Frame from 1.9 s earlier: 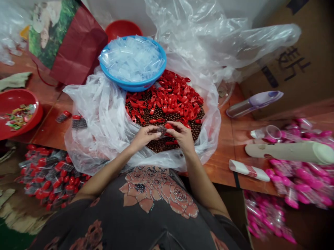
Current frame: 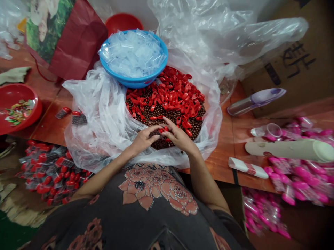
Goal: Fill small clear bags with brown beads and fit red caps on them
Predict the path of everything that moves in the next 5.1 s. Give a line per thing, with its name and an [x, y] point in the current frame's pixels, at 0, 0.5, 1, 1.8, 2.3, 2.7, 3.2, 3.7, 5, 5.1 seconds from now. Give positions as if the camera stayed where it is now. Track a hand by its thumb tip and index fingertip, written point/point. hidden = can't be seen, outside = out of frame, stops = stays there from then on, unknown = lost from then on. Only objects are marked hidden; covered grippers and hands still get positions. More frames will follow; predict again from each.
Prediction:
clear bead container: [161, 135] [160, 138] [155, 141] [67, 113] stops
red plastic cap: [164, 130] [162, 131] [155, 134] [72, 109] stops
clear bead container: hidden hidden hidden hidden hidden [147, 111] [157, 112] [161, 111] [164, 125] [164, 125]
red plastic cap: hidden hidden hidden hidden hidden [184, 120] [177, 122] [176, 124] [174, 120] [171, 120]
left hand: [160, 136]/[163, 128] [158, 129]/[159, 123] [152, 127]/[158, 126] [113, 70]/[117, 67] [135, 64]/[138, 60] [149, 109]/[148, 106] [161, 113]/[161, 111] [163, 114]/[161, 109] [163, 130]/[166, 122] [163, 131]/[167, 123]
right hand: [163, 132]/[161, 117] [154, 142]/[158, 125] [149, 145]/[151, 129] [155, 114]/[147, 110] [187, 115]/[185, 116] [187, 118]/[188, 118] [179, 120]/[179, 117] [179, 121]/[178, 118] [177, 120]/[175, 114] [176, 120]/[171, 116]

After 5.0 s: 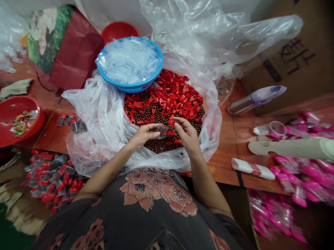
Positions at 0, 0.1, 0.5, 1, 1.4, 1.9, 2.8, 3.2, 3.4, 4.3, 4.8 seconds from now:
clear bead container: [162, 130] [162, 130] [159, 130] [160, 133] [157, 135] [157, 137] [160, 139] [160, 142] [160, 145] [151, 160] [81, 137]
red plastic cap: [172, 124] [169, 124] [162, 125] [162, 128] [161, 129] [160, 129] [161, 133] [161, 134] [162, 137] [151, 151] [85, 131]
left hand: [161, 134]/[165, 126] [162, 135]/[165, 127] [159, 134]/[161, 126] [161, 132]/[163, 127] [159, 128]/[161, 127] [158, 130]/[162, 129] [158, 136]/[163, 130] [159, 138]/[163, 132] [159, 141]/[161, 131] [153, 146]/[159, 147] [77, 130]/[86, 126]
right hand: [175, 124]/[172, 118] [173, 124]/[168, 120] [161, 134]/[160, 121] [163, 133]/[159, 124] [167, 129]/[168, 123] [158, 136]/[159, 121] [165, 137]/[160, 129] [161, 141]/[160, 132] [152, 151]/[159, 131] [147, 164]/[152, 149] [147, 159]/[145, 144]

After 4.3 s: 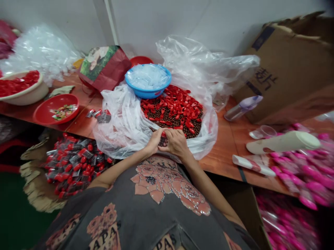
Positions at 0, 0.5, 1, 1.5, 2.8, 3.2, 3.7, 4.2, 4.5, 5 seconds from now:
clear bead container: [163, 142] [115, 116] hidden hidden hidden hidden hidden hidden hidden hidden
red plastic cap: [164, 134] [119, 112] hidden hidden hidden hidden hidden hidden hidden hidden
clear bead container: hidden hidden hidden hidden hidden hidden hidden [163, 123] [172, 120] [179, 120]
left hand: [166, 129]/[170, 131] [116, 108]/[119, 110] [113, 117]/[111, 113] [102, 121]/[100, 115] [87, 114]/[84, 117] [149, 81]/[150, 81] [157, 77]/[154, 77] [162, 123]/[164, 124] [172, 122]/[174, 122] [178, 121]/[180, 119]
right hand: [160, 145]/[164, 134] [160, 139]/[160, 127] [159, 141]/[158, 133] [161, 143]/[160, 137] [165, 131]/[161, 128] [167, 126]/[163, 126] [183, 121]/[181, 119] [179, 124]/[176, 122] [187, 123]/[186, 120] [193, 120]/[195, 121]

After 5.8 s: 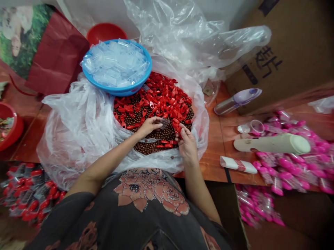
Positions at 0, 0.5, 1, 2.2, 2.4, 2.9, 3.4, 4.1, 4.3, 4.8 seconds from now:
clear bead container: [164, 123] [160, 128] [157, 132] [150, 145] [150, 152] [150, 155] [147, 150] [150, 147] [148, 148] [141, 148]
red plastic cap: [177, 127] [167, 125] [162, 129] [153, 139] [151, 145] [151, 149] [149, 143] [151, 138] [149, 139] [141, 141]
left hand: [164, 125]/[164, 121] [161, 132]/[161, 126] [160, 135]/[163, 123] [151, 143]/[152, 130] [151, 149]/[153, 134] [152, 157]/[153, 137] [151, 149]/[153, 139] [146, 138]/[147, 125] [145, 131]/[152, 129] [142, 133]/[149, 130]
right hand: [180, 129]/[180, 124] [173, 126]/[170, 123] [164, 134]/[161, 127] [158, 145]/[155, 136] [156, 151]/[155, 142] [156, 156]/[153, 151] [156, 149]/[155, 144] [144, 152]/[149, 131] [143, 153]/[148, 133] [137, 155]/[140, 136]

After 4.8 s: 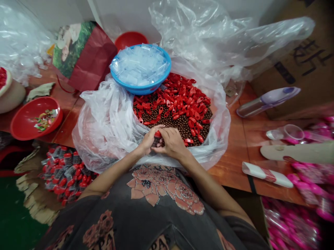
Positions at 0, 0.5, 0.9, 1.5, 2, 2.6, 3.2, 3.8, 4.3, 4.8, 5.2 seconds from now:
clear bead container: [157, 142] [86, 119] [85, 126] hidden hidden hidden hidden hidden hidden hidden hidden
red plastic cap: [158, 135] [82, 111] [82, 119] hidden hidden hidden hidden hidden hidden hidden hidden
clear bead container: hidden hidden hidden hidden hidden [158, 127] [168, 124] [180, 124] [180, 126] [182, 128] [181, 129]
red plastic cap: hidden hidden hidden hidden hidden [177, 128] [187, 129] [193, 132] [196, 128] [195, 126] [193, 127]
left hand: [160, 127]/[166, 126] [76, 107]/[88, 105] [77, 113]/[90, 111] [85, 87]/[86, 86] [146, 84]/[146, 84] [161, 121]/[160, 125] [170, 127]/[168, 123] [180, 128]/[181, 122] [181, 127]/[181, 124] [182, 133]/[184, 125] [180, 130]/[182, 126]
right hand: [153, 147]/[157, 130] [162, 140]/[159, 130] [158, 144]/[155, 136] [158, 123]/[154, 117] [176, 124]/[171, 118] [180, 129]/[177, 124] [193, 132]/[190, 128] [198, 133]/[196, 130] [197, 134]/[197, 133] [196, 131]/[194, 130] [195, 130]/[192, 126]

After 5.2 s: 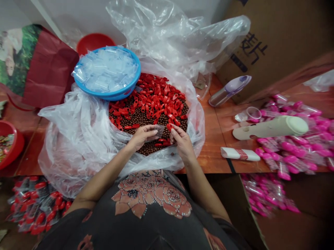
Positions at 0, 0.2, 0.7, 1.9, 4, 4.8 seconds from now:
clear bead container: [159, 131] [158, 130] [157, 130] [160, 133] [152, 130] [154, 131]
red plastic cap: [170, 126] [172, 127] [177, 123] [172, 123] hidden [171, 130]
left hand: [159, 132]/[160, 127] [156, 130]/[158, 126] [156, 130]/[160, 127] [159, 138]/[160, 130] [152, 135]/[155, 125] [149, 134]/[156, 127]
right hand: [172, 129]/[170, 125] [174, 127]/[169, 128] [178, 126]/[177, 117] [168, 124]/[167, 121] unknown

